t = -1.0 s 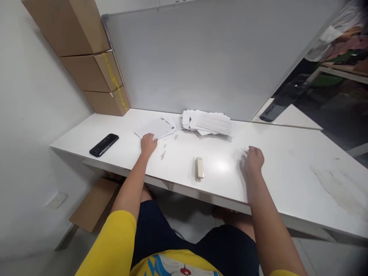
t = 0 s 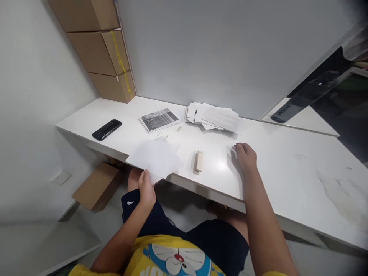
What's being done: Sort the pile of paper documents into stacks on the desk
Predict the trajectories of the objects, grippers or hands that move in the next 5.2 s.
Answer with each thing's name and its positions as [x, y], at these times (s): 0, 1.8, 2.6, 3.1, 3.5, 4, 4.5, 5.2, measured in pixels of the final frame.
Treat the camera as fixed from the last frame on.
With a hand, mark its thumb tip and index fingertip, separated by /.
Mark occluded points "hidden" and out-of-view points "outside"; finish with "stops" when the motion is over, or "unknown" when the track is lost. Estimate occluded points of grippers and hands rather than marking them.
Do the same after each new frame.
plain white sheets: hidden [189, 193] [212, 190] [207, 192] [203, 190] [197, 190] [197, 194] [172, 160]
right hand: [238, 146]/[235, 145] [202, 212]/[201, 206] [223, 201]/[225, 190] [214, 207]/[216, 194] [241, 210]/[236, 197] [221, 206]/[219, 197] [221, 205]/[220, 201] [191, 165]/[188, 165]

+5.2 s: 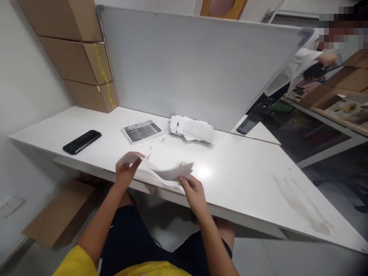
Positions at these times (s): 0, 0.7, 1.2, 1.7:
plain white sheets: [159, 173] [145, 176] [201, 207] [204, 203]
left hand: [142, 155]/[139, 157] [123, 173]/[119, 173] [159, 186]/[160, 181] [184, 188]/[189, 171]
right hand: [178, 176]/[175, 177] [170, 190]/[166, 187] [226, 208]/[224, 204] [228, 209]/[225, 202]

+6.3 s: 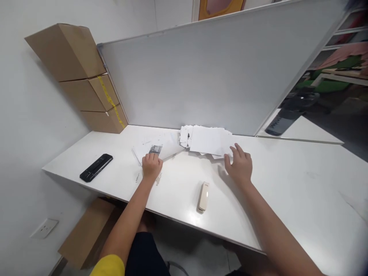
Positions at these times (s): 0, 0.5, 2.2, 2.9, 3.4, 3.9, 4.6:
sheets with dark printed page: [165, 150] [179, 160] [201, 153] [208, 146] [208, 154] [217, 162] [234, 254]
left hand: [156, 158]/[158, 162] [185, 174]/[188, 177] unknown
right hand: [226, 155]/[227, 147] [206, 162]/[202, 157] [218, 163]/[218, 161] [225, 154]/[226, 151] [222, 155]/[223, 152] [242, 181]/[238, 179] outside/[271, 265]

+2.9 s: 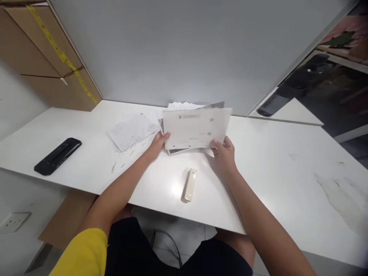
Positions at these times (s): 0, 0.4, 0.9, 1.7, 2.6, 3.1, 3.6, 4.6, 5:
sheets with dark printed page: [195, 128] [195, 138] [205, 147] [216, 246] hidden hidden [199, 123] stops
handwritten sheets: [133, 131] [133, 131] [133, 131] [133, 131] [133, 131] [133, 131] [133, 131] [171, 159] [170, 153]
cream stapler: [189, 186] [189, 186] [189, 186] [192, 185] [192, 188] [192, 190] [192, 195] [190, 188] [190, 188]
left hand: [172, 130]/[171, 125] [176, 138]/[173, 133] [172, 132]/[173, 136] [200, 188]/[199, 182] [201, 194]/[204, 177] [202, 203]/[203, 181] [202, 204]/[201, 178] [154, 178]/[152, 179] [149, 172]/[153, 172]
right hand: [214, 138]/[215, 134] [211, 139]/[211, 135] [229, 168]/[225, 165] [252, 261]/[246, 246] unknown

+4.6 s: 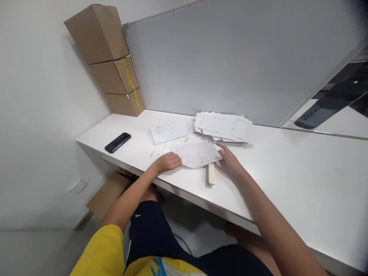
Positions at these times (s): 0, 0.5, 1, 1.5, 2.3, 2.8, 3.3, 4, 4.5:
handwritten sheets: [196, 153] [196, 148] [198, 148] [202, 151] [197, 152] [197, 144] [216, 177] [240, 218] [245, 217]
left hand: [182, 163]/[179, 165] [178, 158]/[181, 160] [175, 156]/[179, 146] [173, 154]/[178, 143] [180, 151]/[180, 146] [180, 152]/[178, 143] [180, 153]/[179, 146] [184, 159]/[186, 149] [185, 159]/[189, 152]
right hand: [216, 151]/[214, 143] [214, 153]/[213, 147] [213, 154]/[213, 154] unknown

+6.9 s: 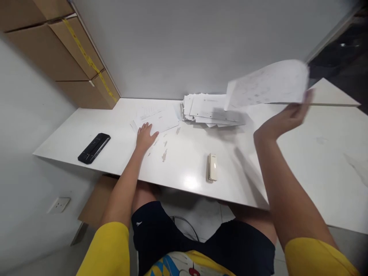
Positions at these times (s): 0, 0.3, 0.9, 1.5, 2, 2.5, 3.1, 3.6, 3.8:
handwritten sheets: [267, 86] [220, 108] [215, 112] stops
left hand: [157, 132]/[152, 125] [157, 133]/[151, 125] [148, 130]/[150, 132] [157, 133]/[150, 128] [155, 133]/[150, 132] [157, 133]/[150, 129] [158, 134]/[151, 132] [154, 133]/[154, 133] [154, 133]/[154, 133]
right hand: [281, 109]/[275, 99] [238, 122]/[234, 115] [222, 128]/[224, 114] [222, 128]/[225, 115] [221, 128]/[225, 116] [183, 128]/[180, 122] [173, 122]/[172, 120] [175, 120]/[174, 119] [174, 119]/[172, 118]

